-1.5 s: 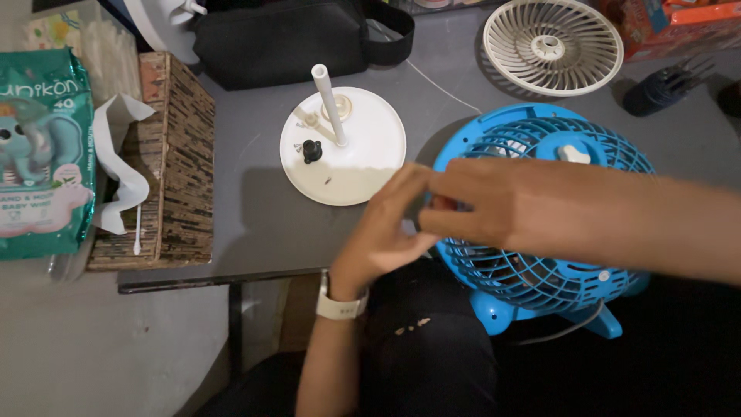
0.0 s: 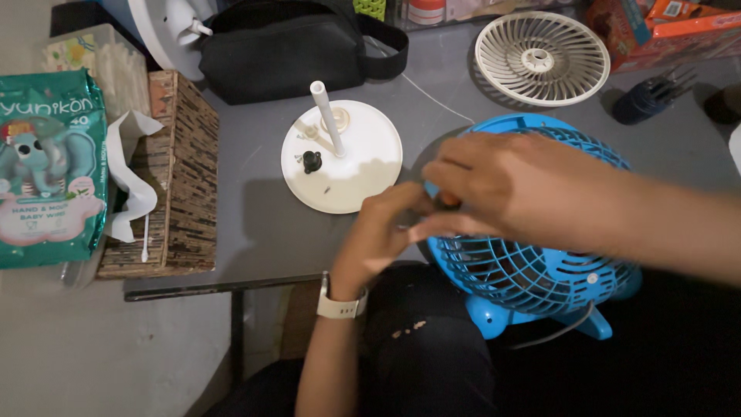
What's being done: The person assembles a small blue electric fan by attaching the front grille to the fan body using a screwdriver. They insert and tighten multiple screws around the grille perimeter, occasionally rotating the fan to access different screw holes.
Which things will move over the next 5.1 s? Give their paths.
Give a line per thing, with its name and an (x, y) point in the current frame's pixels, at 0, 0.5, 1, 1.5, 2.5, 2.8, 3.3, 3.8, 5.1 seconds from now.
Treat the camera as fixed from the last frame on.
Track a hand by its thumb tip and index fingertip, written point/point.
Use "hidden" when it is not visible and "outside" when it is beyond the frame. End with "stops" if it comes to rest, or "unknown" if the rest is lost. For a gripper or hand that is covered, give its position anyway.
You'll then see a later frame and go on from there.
black and orange screwdriver: (446, 202) (444, 206) (442, 210) (440, 215) (428, 200) (429, 200) hidden hidden (593, 83)
left hand: (440, 229)/(432, 207) (426, 232)/(432, 202) (442, 242)/(440, 200) (445, 238)/(433, 219) (430, 237)/(415, 200) (426, 242)/(427, 203) (431, 238)/(426, 209) (444, 239)/(426, 204) (429, 214)/(424, 205)
right hand: (440, 234)/(449, 186) (504, 221)/(445, 225) (476, 238)/(442, 217) (445, 250)/(436, 193) (440, 228)/(459, 189) (457, 250)/(421, 221) (467, 238)/(443, 206) (439, 229)/(460, 193) (574, 104)/(570, 74)

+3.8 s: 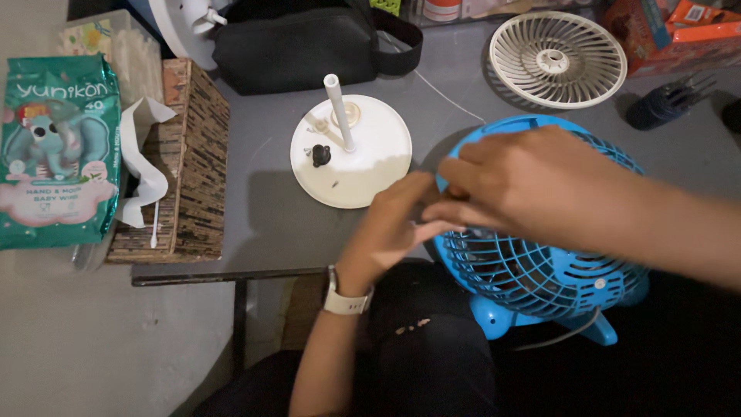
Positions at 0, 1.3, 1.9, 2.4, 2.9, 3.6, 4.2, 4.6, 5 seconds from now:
blue electric fan: (542, 222) (556, 210) (558, 198) (554, 186) (554, 196) (553, 212) (555, 203) stops
black and orange screwdriver: hidden (620, 78) (557, 74) (534, 96) (504, 110) hidden hidden hidden hidden
left hand: (456, 230)/(439, 195) (441, 206)/(436, 197) (468, 135)/(463, 128) (465, 126)/(461, 122) (467, 133)/(464, 122) (469, 143)/(470, 129) (485, 133)/(491, 108) (488, 129)/(476, 110) (466, 136)/(476, 121)
right hand: (453, 220)/(476, 184) (598, 99)/(596, 68) (576, 83)/(562, 52) (551, 110)/(533, 78) (513, 132)/(504, 96) (508, 138)/(509, 130) (504, 113)/(495, 82) (511, 102)/(497, 86) (528, 112)/(511, 104)

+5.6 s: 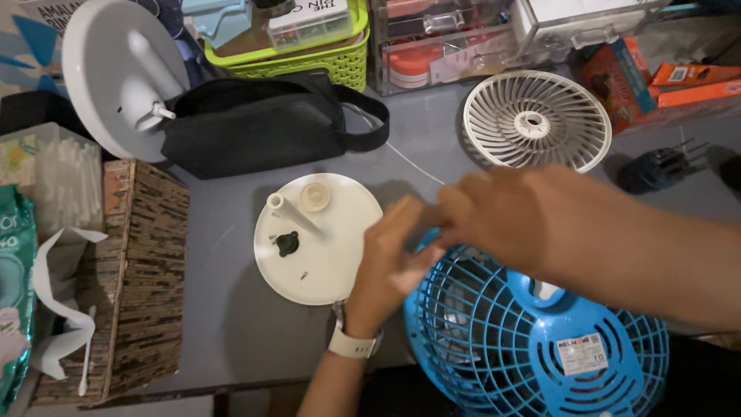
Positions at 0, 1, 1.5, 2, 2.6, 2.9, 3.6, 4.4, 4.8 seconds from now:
black and orange screwdriver: hidden hidden hidden hidden (462, 221) (461, 218) (460, 212) (446, 223) (469, 216)
left hand: (444, 248)/(439, 217) (441, 255)/(444, 212) (442, 253)/(439, 225) (443, 251)/(449, 224) (444, 248)/(446, 199) (441, 252)/(445, 225) (445, 251)/(448, 208) (443, 248)/(448, 205) (456, 248)/(450, 222)
right hand: (486, 256)/(465, 212) (468, 245)/(446, 231) (454, 263)/(418, 226) (487, 253)/(459, 247) (487, 254)/(445, 242) (518, 279)/(461, 263) (484, 248)/(444, 231) (507, 251)/(458, 229) (473, 253)/(440, 194)

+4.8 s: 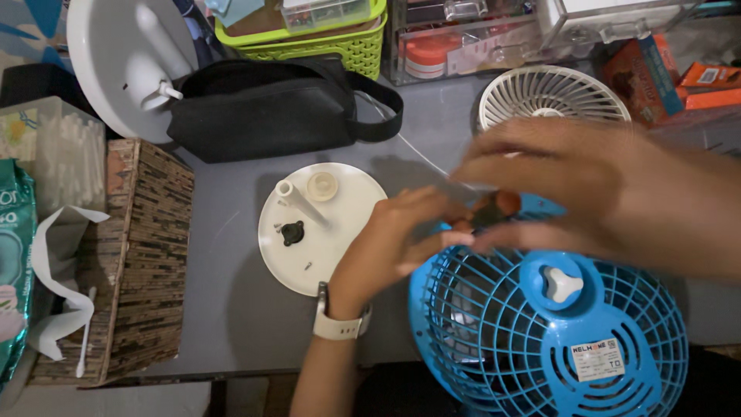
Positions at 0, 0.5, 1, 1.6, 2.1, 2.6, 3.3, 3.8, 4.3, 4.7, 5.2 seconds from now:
black and orange screwdriver: (486, 213) (463, 224) (474, 210) (471, 199) (473, 218) (455, 226) (457, 217) (459, 211) (464, 221) (466, 196) (559, 119)
left hand: (470, 246)/(464, 219) (457, 246)/(466, 208) (469, 249)/(453, 206) (468, 244)/(450, 212) (457, 242)/(463, 204) (458, 253)/(467, 221) (457, 247)/(463, 216) (457, 251)/(460, 218) (456, 252)/(466, 194) (448, 237)/(451, 209) (434, 245)/(433, 241)
right hand: (491, 252)/(458, 190) (549, 241)/(486, 224) (493, 258)/(479, 210) (486, 244)/(477, 196) (519, 277)/(471, 250) (529, 258)/(480, 246) (495, 267)/(469, 249) (493, 239)/(473, 224) (473, 257)/(439, 211) (472, 235)/(442, 197) (550, 79)/(525, 44)

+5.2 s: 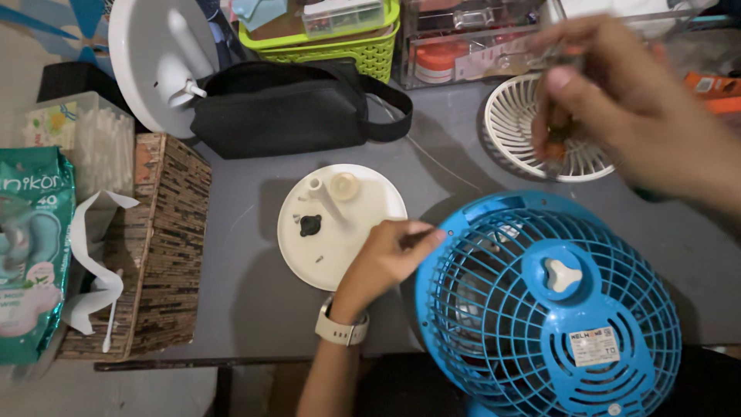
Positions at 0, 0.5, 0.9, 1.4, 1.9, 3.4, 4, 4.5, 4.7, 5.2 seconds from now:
blue electric fan: (546, 310) (548, 318) (546, 315) (549, 308) (508, 290) (517, 276) stops
black and orange screwdriver: (560, 122) (479, 214) (489, 181) outside outside (696, 312) (710, 302) outside outside outside
dark blue screwdriver bit holder: (680, 174) (680, 174) (680, 174) (680, 174) (680, 174) (680, 174) (680, 174) (680, 174) (698, 169) (705, 181)
left hand: (442, 239)/(440, 237) (442, 237)/(440, 234) (443, 239)/(444, 222) (447, 248)/(466, 231) (453, 220)/(441, 196) (712, 249)/(722, 243) (719, 208)/(694, 199) (626, 212)/(673, 194) (628, 213)/(660, 201) (628, 202)/(680, 182)
right hand: (552, 85)/(531, 54) (468, 235)/(451, 221) (476, 199)/(458, 184) outside outside (689, 310)/(662, 305) (712, 299)/(699, 291) (697, 196)/(740, 151) (687, 188)/(720, 171) (689, 208)/outside

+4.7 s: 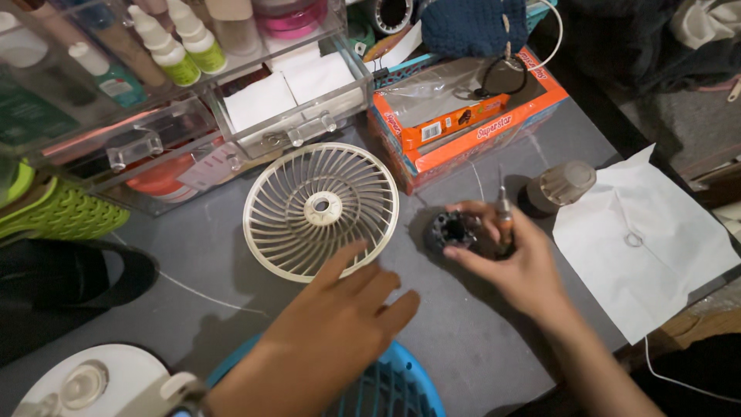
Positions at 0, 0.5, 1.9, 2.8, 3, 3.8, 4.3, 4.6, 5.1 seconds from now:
black and orange screwdriver: (505, 226) (507, 251) (494, 223) outside outside outside outside (611, 264) (479, 193)
dark blue screwdriver bit holder: (452, 232) (455, 249) (440, 261) stops
left hand: (376, 331)/(405, 303) (386, 304)/(428, 264) (380, 299)/(414, 260) unknown
right hand: (450, 254)/(472, 226) (459, 274)/(496, 261) (464, 241)/(497, 240) outside outside outside outside (568, 254)/(565, 244) (465, 206)/(466, 191)

